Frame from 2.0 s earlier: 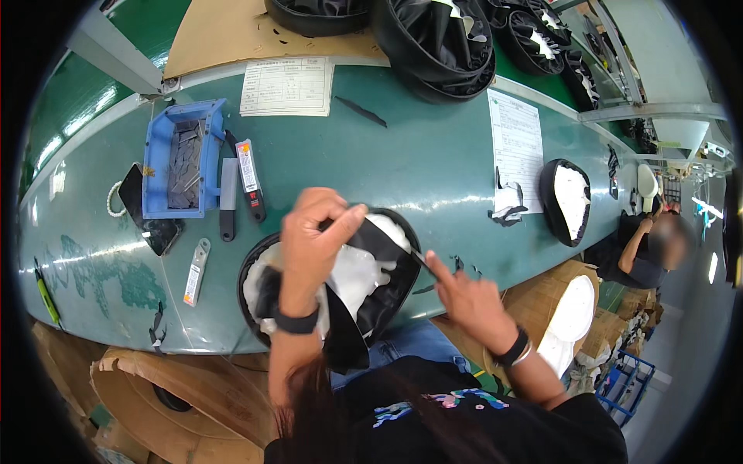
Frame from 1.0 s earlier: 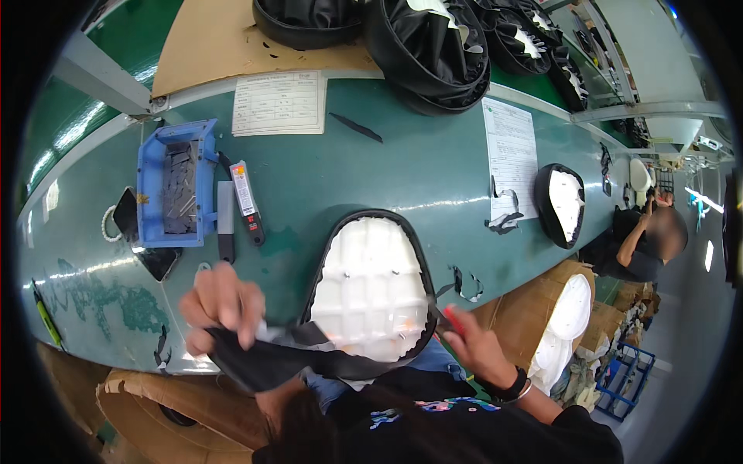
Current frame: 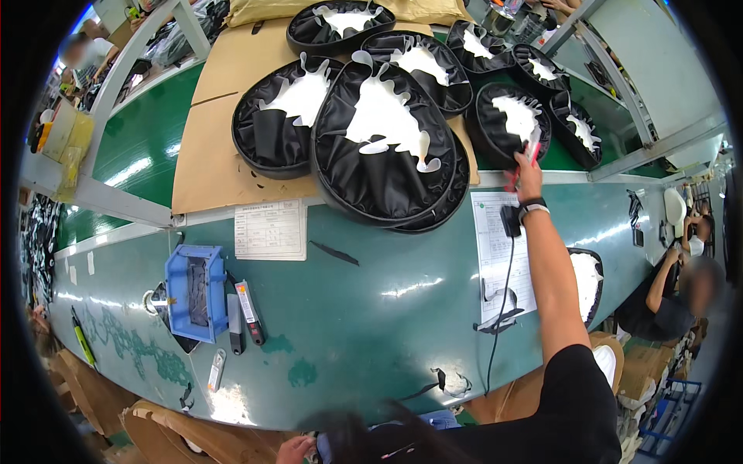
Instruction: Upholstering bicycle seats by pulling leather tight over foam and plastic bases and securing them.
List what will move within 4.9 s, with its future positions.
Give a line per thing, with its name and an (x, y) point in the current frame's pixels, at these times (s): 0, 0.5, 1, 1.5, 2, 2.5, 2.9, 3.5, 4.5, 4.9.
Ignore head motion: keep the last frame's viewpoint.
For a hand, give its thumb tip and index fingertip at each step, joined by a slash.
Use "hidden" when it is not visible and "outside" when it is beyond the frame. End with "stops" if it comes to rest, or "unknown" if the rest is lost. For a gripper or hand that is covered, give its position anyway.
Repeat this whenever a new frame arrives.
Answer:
red utility knife: (533, 151) (465, 383) (417, 392) (368, 390) (406, 388) (421, 393) (403, 393) (389, 363) (398, 402) (395, 360)
black leather seat with white base: (511, 123) (395, 371) (332, 423) (320, 426) (314, 430) (299, 430) (305, 411) (290, 402) (300, 385) (306, 374)
left hand: (310, 442)/(311, 441) (325, 384)/(322, 366) (341, 383)/(326, 377) (335, 395)/(327, 395) (339, 407)/(327, 407) (337, 413)/(319, 409) (371, 386)/(360, 385) (350, 367)/(340, 373) (384, 376)/(364, 367) (323, 376)/(308, 370)
right hand: (513, 154)/(515, 153) (460, 391)/(463, 382) (405, 409)/(409, 383) (391, 403)/(354, 389) (420, 398)/(387, 386) (425, 406)/(404, 387) (406, 403)/(394, 381) (403, 383)/(389, 358) (395, 415)/(405, 387) (411, 381)/(394, 357)

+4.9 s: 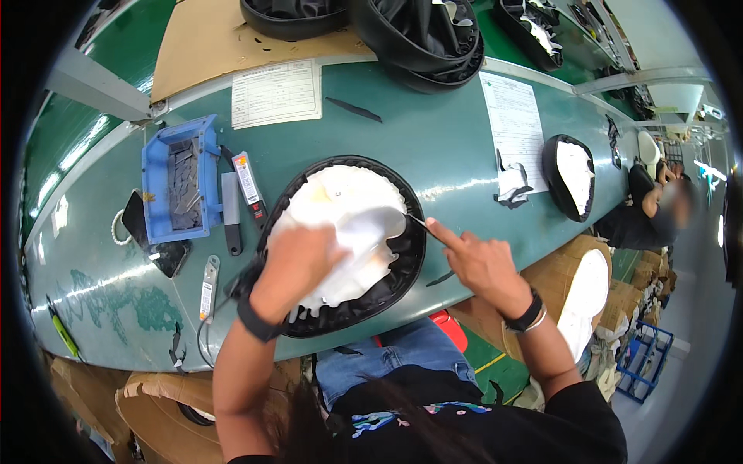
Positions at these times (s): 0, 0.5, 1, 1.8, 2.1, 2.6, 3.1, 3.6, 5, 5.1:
red utility knife: (432, 229) (442, 201) (439, 216) (442, 297) (453, 208) (458, 230) (481, 255) (481, 268) (451, 249) (456, 256)
black leather seat with white base: (342, 246) (374, 269) (373, 254) (380, 189) (381, 260) (404, 301) (433, 307) (410, 293) (395, 283) (403, 271)
left hand: (354, 257)/(332, 254) (377, 214)/(376, 217) (403, 224)/(380, 223) (207, 192)/(204, 187) (315, 260)/(292, 239) (421, 265)/(410, 267) (424, 296)/(415, 307) (465, 265)/(448, 270) (353, 184)/(359, 221) (321, 186)/(338, 221)
right hand: (452, 252)/(432, 223) (465, 210)/(429, 200) (459, 230)/(427, 208) (443, 316)/(454, 277) (435, 238)/(457, 192) (458, 243)/(450, 206) (489, 267)/(469, 255) (487, 289)/(480, 264) (460, 269)/(451, 234) (459, 282)/(458, 243)

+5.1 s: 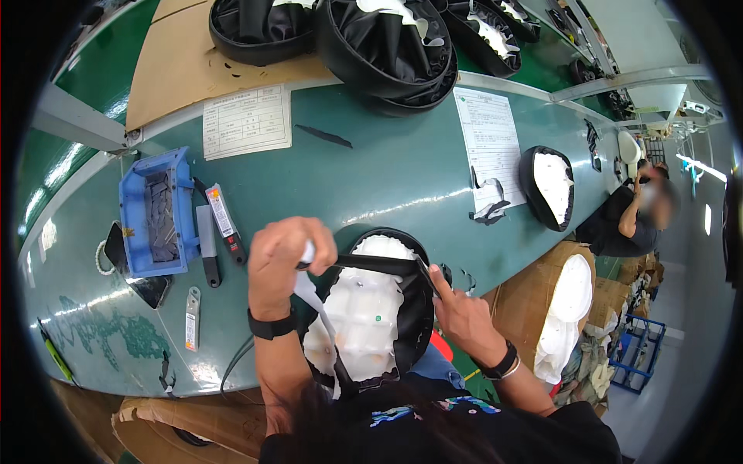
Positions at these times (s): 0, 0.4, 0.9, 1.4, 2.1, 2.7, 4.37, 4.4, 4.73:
red utility knife: (432, 280) (458, 280) (499, 71) (537, 107) (390, 273) (406, 304) (435, 293) (434, 294) (434, 311)
black leather seat with white base: (369, 313) (365, 306) (193, 453) (231, 458) stops
black leather seat with white base: (484, 41) (484, 41) (484, 41) (506, 77) (376, 354) (355, 356) (351, 351) (350, 352) (351, 361)
left hand: (287, 230)/(307, 260) (276, 290)/(269, 278) (214, 461)/(211, 456) (311, 397)/(305, 388) (331, 340)/(317, 335) (373, 314)/(365, 323) (418, 316)/(400, 318) (417, 315)/(398, 318) (385, 292)/(380, 303)
right hand: (437, 304)/(433, 267) (438, 300)/(447, 275) (485, 62)/(491, 57) (521, 114)/(522, 115) (385, 299)/(386, 273) (428, 314)/(394, 303) (450, 304)/(422, 288) (450, 306)/(423, 288) (446, 324)/(434, 298)

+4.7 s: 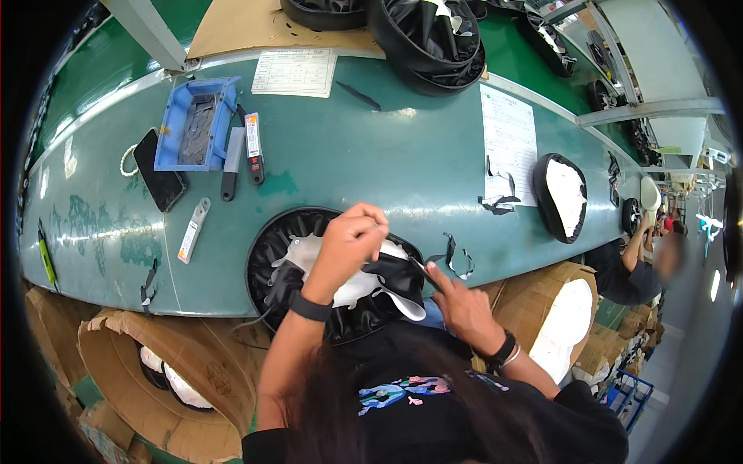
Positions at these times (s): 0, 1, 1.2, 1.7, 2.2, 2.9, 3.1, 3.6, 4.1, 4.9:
red utility knife: (428, 277) (405, 223) (396, 225) (413, 290) (415, 249) (435, 250) (436, 255) (431, 262) (430, 241) (417, 204)
black leather seat with white base: (334, 276) (333, 267) (335, 270) (286, 210) (331, 263) (351, 285) (351, 284) (343, 276) (344, 244) (361, 242)
left hand: (385, 231)/(378, 244) (332, 216)/(337, 218) (362, 217)/(356, 215) (274, 217)/(245, 216) (282, 234)/(270, 217) (399, 261)/(382, 270) (389, 269)/(370, 279) (407, 251)/(395, 251) (414, 222)/(401, 221) (343, 212)/(322, 219)
right hand: (438, 295)/(431, 262) (424, 237)/(402, 211) (415, 243)/(394, 213) (414, 316)/(420, 278) (402, 275)/(424, 229) (442, 264)/(424, 236) (443, 271)/(418, 249) (436, 283)/(431, 249) (436, 267)/(436, 231) (438, 222)/(415, 196)

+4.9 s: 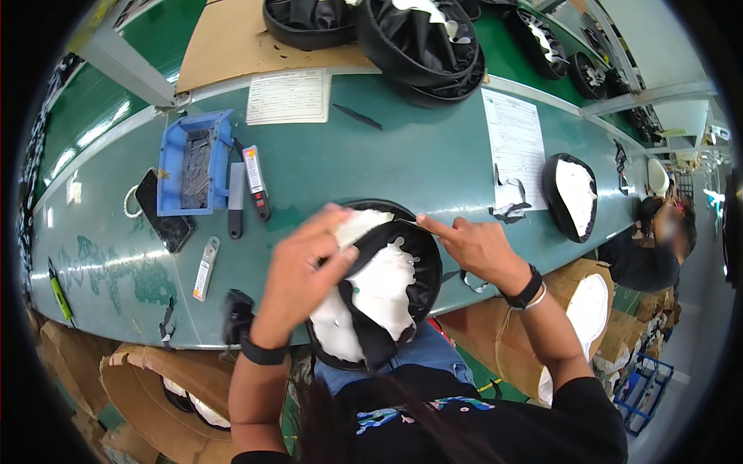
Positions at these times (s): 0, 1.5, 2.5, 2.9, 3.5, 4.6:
red utility knife: (425, 225) (461, 281) (445, 237) (520, 94) (531, 92) (428, 268)
black leather seat with white base: (371, 285) (350, 275) (343, 256) (175, 392) hidden (207, 413)
black leather seat with white base: (537, 43) (537, 43) (537, 43) (537, 43) (526, 50) (357, 312)
left hand: (350, 249)/(329, 257) (233, 228)/(219, 217) (279, 308)/(276, 305) (233, 397)/(217, 389) (287, 369)/(291, 369) (377, 267)/(366, 265)
right hand: (447, 241)/(422, 218) (432, 306)/(454, 265) (429, 255)/(434, 230) (500, 106)/(503, 96) (529, 84)/(525, 84) (431, 283)/(431, 251)

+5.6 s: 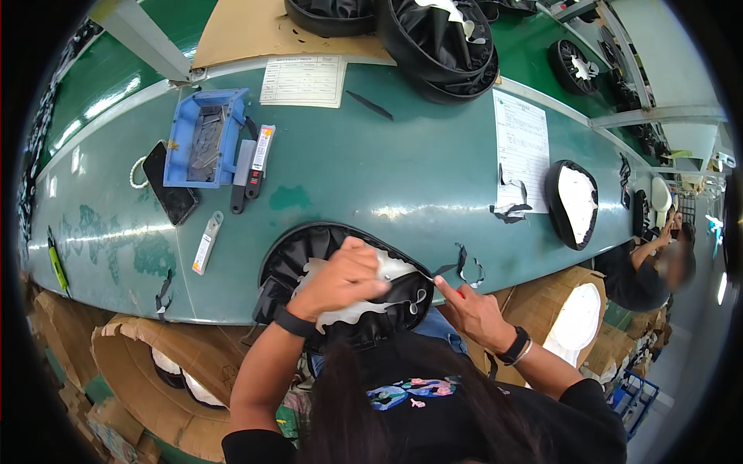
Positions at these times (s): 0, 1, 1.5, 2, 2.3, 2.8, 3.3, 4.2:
red utility knife: (447, 288) (417, 288) (406, 225) (420, 293) (417, 331) (364, 216) (428, 263) (424, 291)
black leather seat with white base: (346, 285) (305, 246) (307, 243) (237, 159) (323, 261) (347, 308) (359, 307) (336, 260)
left hand: (385, 293)/(364, 290) (378, 211)/(369, 217) (367, 228)/(356, 228) (278, 205)/(259, 217) (185, 218)/(186, 222) (347, 289)/(337, 277) (397, 274)/(383, 283) (407, 230)/(394, 235)
right hand: (451, 306)/(438, 277) (420, 306)/(425, 268) (427, 245)/(402, 216) (420, 319)/(429, 280) (424, 354)/(430, 317) (372, 243)/(359, 197) (443, 278)/(417, 256) (426, 311)/(433, 274)

